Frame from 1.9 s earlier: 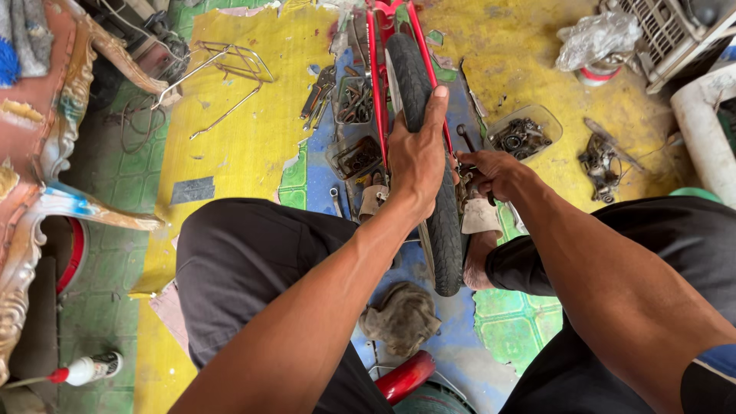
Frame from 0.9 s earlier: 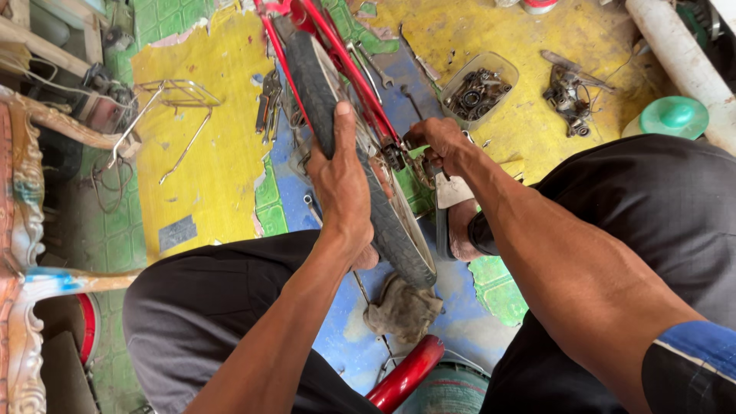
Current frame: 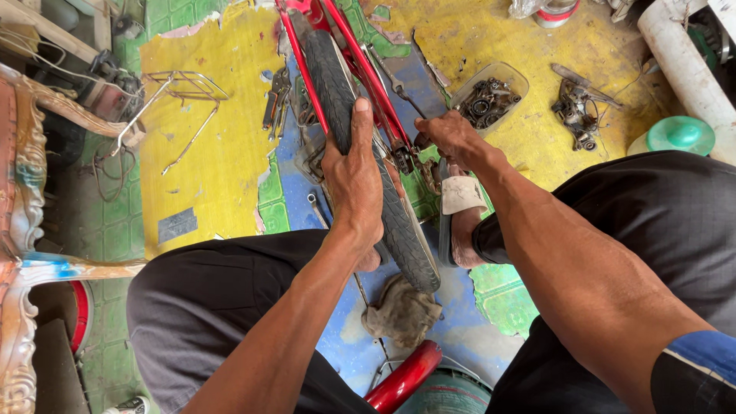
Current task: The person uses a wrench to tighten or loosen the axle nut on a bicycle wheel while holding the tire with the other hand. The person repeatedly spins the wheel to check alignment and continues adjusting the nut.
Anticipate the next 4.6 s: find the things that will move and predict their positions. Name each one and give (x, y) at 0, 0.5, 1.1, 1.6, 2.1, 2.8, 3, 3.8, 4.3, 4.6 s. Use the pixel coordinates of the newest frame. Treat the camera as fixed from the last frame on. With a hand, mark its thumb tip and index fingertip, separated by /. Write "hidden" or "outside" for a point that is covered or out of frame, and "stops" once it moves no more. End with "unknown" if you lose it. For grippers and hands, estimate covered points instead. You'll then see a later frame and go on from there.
dark metal wrench: (431, 127) (435, 144) (430, 142) (434, 128) (427, 123) (424, 127) (421, 131) (440, 111) (442, 107) (429, 117)
left hand: (359, 110)/(361, 109) (360, 102)/(360, 99) (359, 108)/(358, 105) (359, 112)/(362, 109) (360, 113)/(360, 109) (357, 113)/(365, 120) (358, 111)/(369, 121) (358, 114)/(367, 114) (355, 114)/(363, 110) (355, 112)/(369, 123)
right hand: (415, 123)/(420, 146) (415, 136)/(424, 155) (414, 141)/(427, 156) (425, 123)/(421, 147) (417, 122)/(417, 145) (412, 126)/(431, 150) (410, 130)/(428, 155) (423, 94)/(415, 120) (431, 111)/(431, 123) (416, 121)/(414, 125)

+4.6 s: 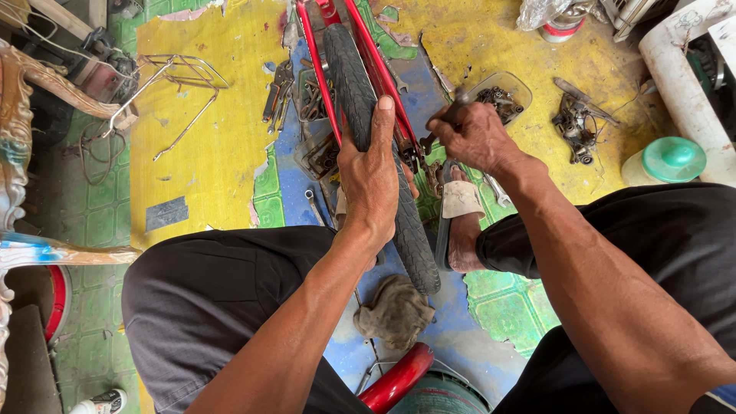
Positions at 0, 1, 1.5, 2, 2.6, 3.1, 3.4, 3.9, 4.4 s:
dark metal wrench: (446, 120) (424, 134) (452, 98) (442, 158) (409, 90) (440, 83) (453, 113) (436, 164) (439, 190)
red bicycle with black-tired wheel: (377, 152) (364, 140) (366, 147) (364, 151) (359, 141) (357, 138) (361, 144) (357, 148) (353, 149)
left hand: (384, 108)/(391, 120) (373, 101)/(377, 116) (377, 108)/(379, 116) (375, 111)/(380, 120) (372, 106)/(378, 115) (375, 114)/(375, 115) (376, 112)/(380, 122) (372, 116)/(375, 119) (371, 121)/(375, 120)
right hand: (433, 122)/(429, 126) (404, 118)/(411, 130) (439, 101)/(441, 110) (435, 158)/(429, 155) (402, 98)/(411, 110) (427, 74)/(429, 91) (441, 117)/(440, 120) (427, 171)/(425, 159) (432, 195)/(423, 179)

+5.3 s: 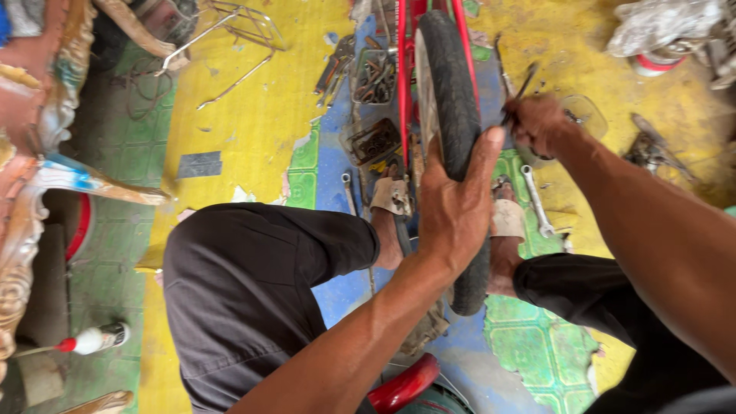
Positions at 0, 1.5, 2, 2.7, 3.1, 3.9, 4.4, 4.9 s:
dark metal wrench: (516, 101) (513, 224) (492, 108) (542, 169) (515, 220) (494, 93) (552, 96) (529, 186)
red bicycle with black-tired wheel: (453, 152) (454, 172) (450, 157) (453, 166) (452, 164) (451, 155) (453, 160) (452, 168)
left hand: (498, 132)/(477, 131) (496, 166)/(480, 150) (492, 151)/(479, 150) (493, 158)/(480, 154) (491, 160)/(473, 148) (493, 154)/(474, 141) (494, 154)/(473, 145) (491, 163)/(477, 151)
right hand: (503, 99)/(505, 113) (505, 224)/(496, 205) (478, 114)/(479, 119) (524, 176)/(521, 168) (516, 224)/(500, 204) (480, 108)/(486, 123) (540, 103)/(538, 107) (513, 196)/(511, 183)

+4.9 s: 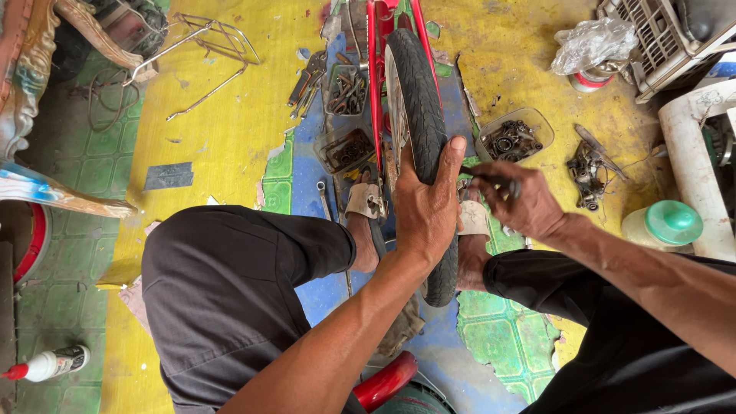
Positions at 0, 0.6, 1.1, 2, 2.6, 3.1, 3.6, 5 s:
dark metal wrench: (489, 178) (478, 151) (460, 139) (489, 175) (468, 107) (496, 98) (488, 163) (497, 156)
red bicycle with black-tired wheel: (423, 156) (422, 151) (430, 135) (433, 150) (423, 140) (424, 144) stops
right hand: (476, 187)/(473, 176) (463, 162)/(463, 157) (444, 128)/(446, 138) (482, 184)/(476, 168) (456, 112)/(455, 121) (485, 97)/(485, 107) (480, 171)/(473, 161) (485, 159)/(476, 155)

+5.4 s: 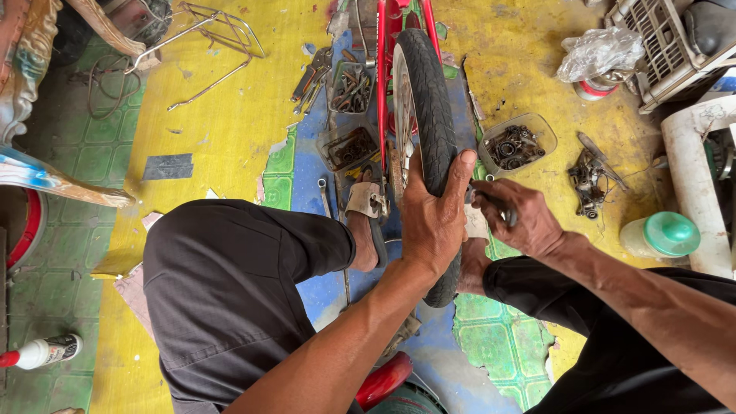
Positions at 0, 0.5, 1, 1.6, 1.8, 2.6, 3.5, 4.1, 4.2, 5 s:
dark metal wrench: (492, 200) (476, 224) (491, 198) (511, 163) (498, 186) (481, 216) (484, 99) (491, 197) (489, 202) (485, 179)
red bicycle with black-tired wheel: (431, 156) (429, 154) (426, 140) (430, 151) (429, 153) (428, 151) (424, 144) (428, 157) stops
left hand: (479, 168)/(461, 132) (468, 159)/(449, 145) (463, 151)/(443, 139) (466, 155)/(447, 145) (467, 147)/(448, 135) (458, 154)/(445, 142) stops
right hand: (483, 202)/(474, 186) (478, 218)/(465, 201) (450, 128)/(455, 134) (497, 170)/(490, 161) (485, 188)/(479, 178) (470, 210)/(465, 190) (472, 92)/(472, 103) (482, 196)/(480, 188) (478, 200)/(476, 190) (473, 174)/(475, 176)

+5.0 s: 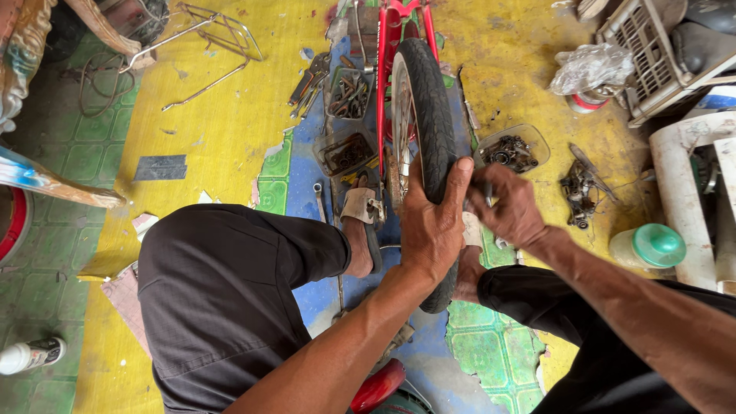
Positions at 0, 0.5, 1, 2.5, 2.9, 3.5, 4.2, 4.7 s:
dark metal wrench: (483, 190) (460, 113) hidden (492, 204) (486, 208) (473, 126) (486, 117) (495, 110)
red bicycle with black-tired wheel: (430, 164) (424, 149) (421, 147) (429, 179) (426, 180) (424, 159) (415, 140) (419, 159)
left hand: (464, 169)/(446, 153) (461, 161)/(441, 149) (460, 159)/(445, 152) (476, 169)/(434, 141) (463, 177)/(434, 150) (462, 167)/(445, 152) (455, 157)/(436, 142) (460, 164)/(441, 153)
right hand: (471, 185)/(473, 186) (446, 112)/(446, 124) (455, 133)/(454, 140) (477, 205)/(482, 197) (471, 204)/(474, 195) (462, 127)/(470, 138) (446, 118)/(425, 126) (494, 94)/(487, 109)

